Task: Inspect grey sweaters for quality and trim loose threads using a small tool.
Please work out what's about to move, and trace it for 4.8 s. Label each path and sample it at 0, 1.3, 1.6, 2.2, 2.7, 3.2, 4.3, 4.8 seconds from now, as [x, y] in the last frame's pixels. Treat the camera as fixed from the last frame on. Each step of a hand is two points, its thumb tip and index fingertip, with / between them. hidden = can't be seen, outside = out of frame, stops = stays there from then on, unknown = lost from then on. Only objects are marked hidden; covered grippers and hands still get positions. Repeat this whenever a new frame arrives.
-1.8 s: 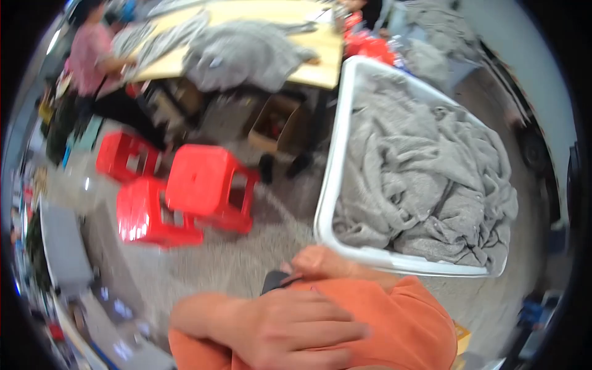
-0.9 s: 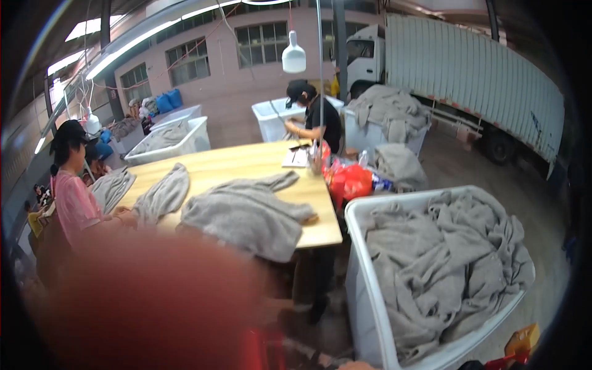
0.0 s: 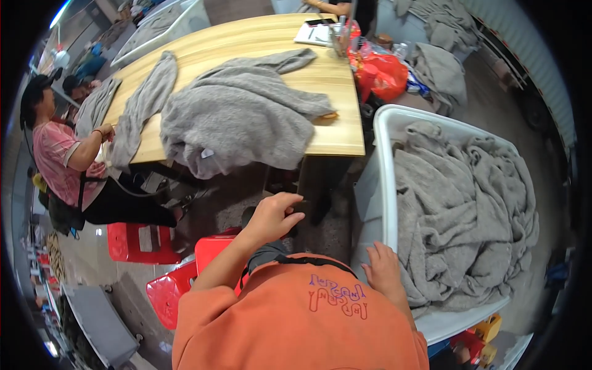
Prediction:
grey knit cardigan sweater: [242, 109] [242, 109] [242, 109] [233, 113] [226, 138] [190, 246] [217, 219] [237, 218]
left hand: [300, 216]/[299, 202] [207, 123]/[201, 108] [206, 127]/[202, 112] [180, 121]/[175, 118] [167, 223]/[173, 215] [97, 248]/[99, 252] [172, 140]/[173, 132] [208, 199]/[203, 185]
right hand: [365, 266]/[370, 249] [237, 242]/[240, 236] [236, 258]/[240, 252] [236, 254]/[242, 251] [249, 228]/[256, 219] [293, 234]/[294, 227] [305, 258]/[307, 260] [269, 218]/[281, 208]

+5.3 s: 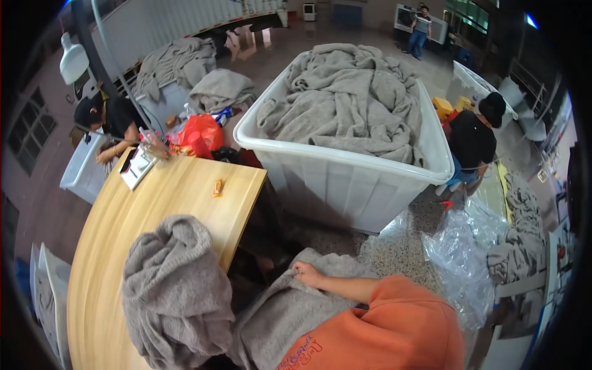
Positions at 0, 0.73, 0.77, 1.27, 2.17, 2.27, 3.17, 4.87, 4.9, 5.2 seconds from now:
grey knit cardigan sweater: [291, 305] [311, 282] [312, 282] [303, 292] [292, 295] [291, 295] [288, 300] [276, 316] [277, 316] [273, 313]
left hand: outside [265, 331]/[264, 331] [266, 332]/[265, 333] [268, 344]/[266, 339] [275, 337]/[275, 338] [269, 334]/[268, 334] [280, 334]/[278, 334] [267, 327]/[267, 323] [267, 327]/[268, 324] [273, 326]/[273, 326]
right hand: [294, 277]/[293, 272] [279, 338]/[279, 337] [279, 339]/[279, 337] [280, 343]/[276, 341] [284, 333]/[272, 334] [281, 331]/[270, 332] [278, 331]/[278, 329] [290, 322]/[285, 317] [292, 323]/[286, 319] [281, 325]/[278, 325]

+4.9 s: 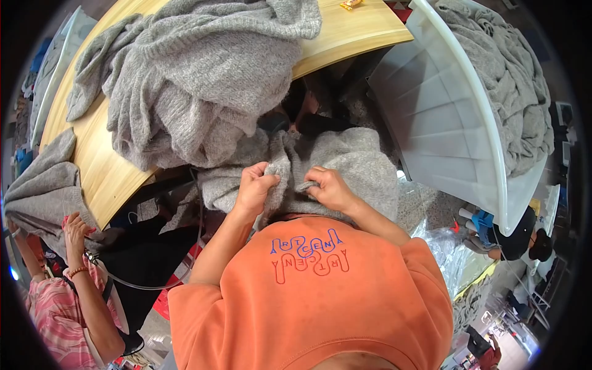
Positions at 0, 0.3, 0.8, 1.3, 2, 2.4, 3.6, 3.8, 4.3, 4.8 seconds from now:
grey knit cardigan sweater: [301, 171] [303, 166] [347, 170] [351, 167] [347, 166] [345, 167] [349, 167] [349, 166] [347, 165] [343, 165]
left hand: [280, 174]/[284, 171] [288, 178]/[288, 178] [271, 175]/[274, 173] [269, 174]/[273, 173] [262, 181]/[268, 178] [265, 176]/[267, 174] [268, 176]/[268, 181] [268, 184]/[267, 187] stops
right hand: [306, 190]/[304, 180] [300, 186]/[299, 184] [285, 193]/[289, 190] [281, 189]/[284, 185] [282, 183]/[279, 178] [281, 175]/[282, 172] [272, 188]/[271, 178] [270, 185]/[274, 183] stops

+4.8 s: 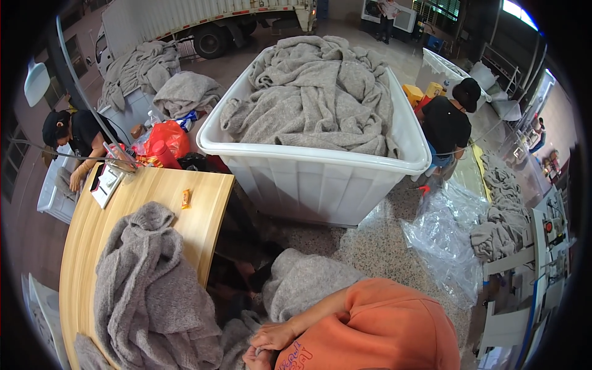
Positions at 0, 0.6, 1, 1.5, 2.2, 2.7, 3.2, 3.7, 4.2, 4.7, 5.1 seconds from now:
grey knit cardigan sweater: [287, 294] [287, 293] [285, 293] [289, 294] [288, 293] [288, 294] [288, 293] [287, 294] [264, 317] [273, 324] [290, 302]
left hand: [262, 347]/[264, 347] [247, 345]/[251, 345] [241, 348]/[246, 353] [260, 336]/[265, 337] [255, 339]/[260, 340] [256, 339]/[260, 340] [257, 341]/[257, 340] [256, 340]/[252, 335] [257, 347]/[250, 340] [256, 348]/[255, 349] [263, 343]/[262, 346]
right hand: [262, 349]/[263, 344] [281, 327]/[274, 324] [278, 314]/[267, 315] [273, 342]/[273, 339] [267, 339]/[266, 337] [268, 337]/[264, 336] [264, 336]/[264, 335] [267, 343]/[262, 340] [268, 313]/[262, 305] [291, 300]/[280, 295] [265, 342]/[263, 341]

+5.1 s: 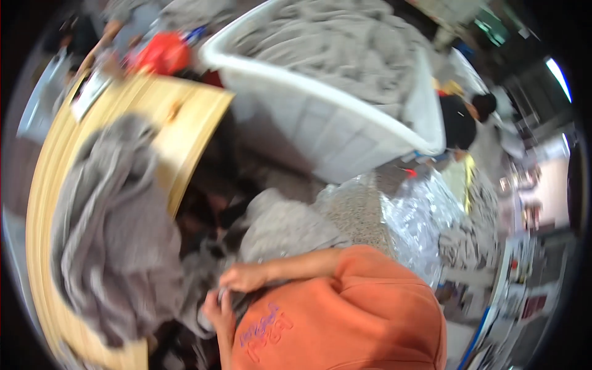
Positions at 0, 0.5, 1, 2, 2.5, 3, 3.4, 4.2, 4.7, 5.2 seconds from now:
grey knit cardigan sweater: [264, 248] [266, 242] [265, 239] [258, 240] [237, 265] [250, 249] [253, 242] [249, 247] stops
left hand: [227, 291]/[225, 294] [223, 293]/[223, 293] [226, 289]/[226, 293] [218, 290]/[219, 289] [208, 289]/[211, 289] [229, 284]/[232, 284] [221, 284]/[226, 288] [222, 286]/[220, 283] [225, 287]/[222, 282] [221, 284]/[219, 282]
right hand: [230, 290]/[228, 289] [233, 290]/[233, 287] [229, 288]/[232, 285] [239, 278]/[233, 270] [262, 253]/[253, 251] [240, 296]/[235, 293] [235, 292]/[234, 288] [232, 281]/[226, 279] [237, 281]/[230, 283] [234, 279]/[231, 277]

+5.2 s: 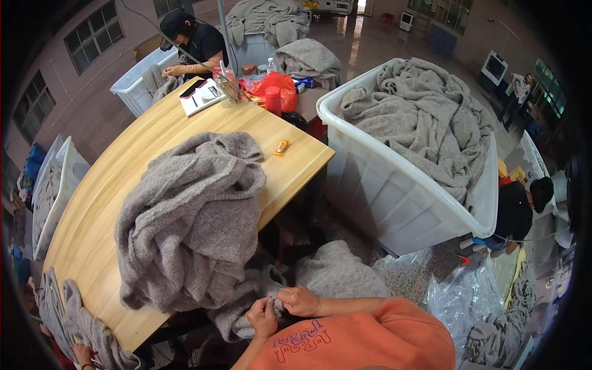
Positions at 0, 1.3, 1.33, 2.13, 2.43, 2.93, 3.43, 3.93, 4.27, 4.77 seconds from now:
grey knit cardigan sweater: [305, 282] [277, 299] [277, 299] [281, 291] [292, 289] [291, 289] [307, 280] [292, 286] [329, 282] [336, 280]
left hand: [270, 302]/[270, 299] [250, 313]/[244, 309] [255, 309]/[249, 304] [275, 305]/[271, 302] [281, 310]/[284, 310] [259, 298]/[261, 297] [248, 300]/[250, 296] [273, 302]/[273, 303] [275, 306]/[278, 309] [273, 299]/[276, 302]
right hand: [284, 302]/[283, 299] [293, 290]/[290, 292] [294, 290]/[291, 292] [278, 302]/[278, 302] [282, 306]/[283, 306] [314, 299]/[307, 288] [323, 283]/[320, 278] [317, 297]/[310, 295] [289, 318]/[294, 313] [277, 307]/[283, 304]

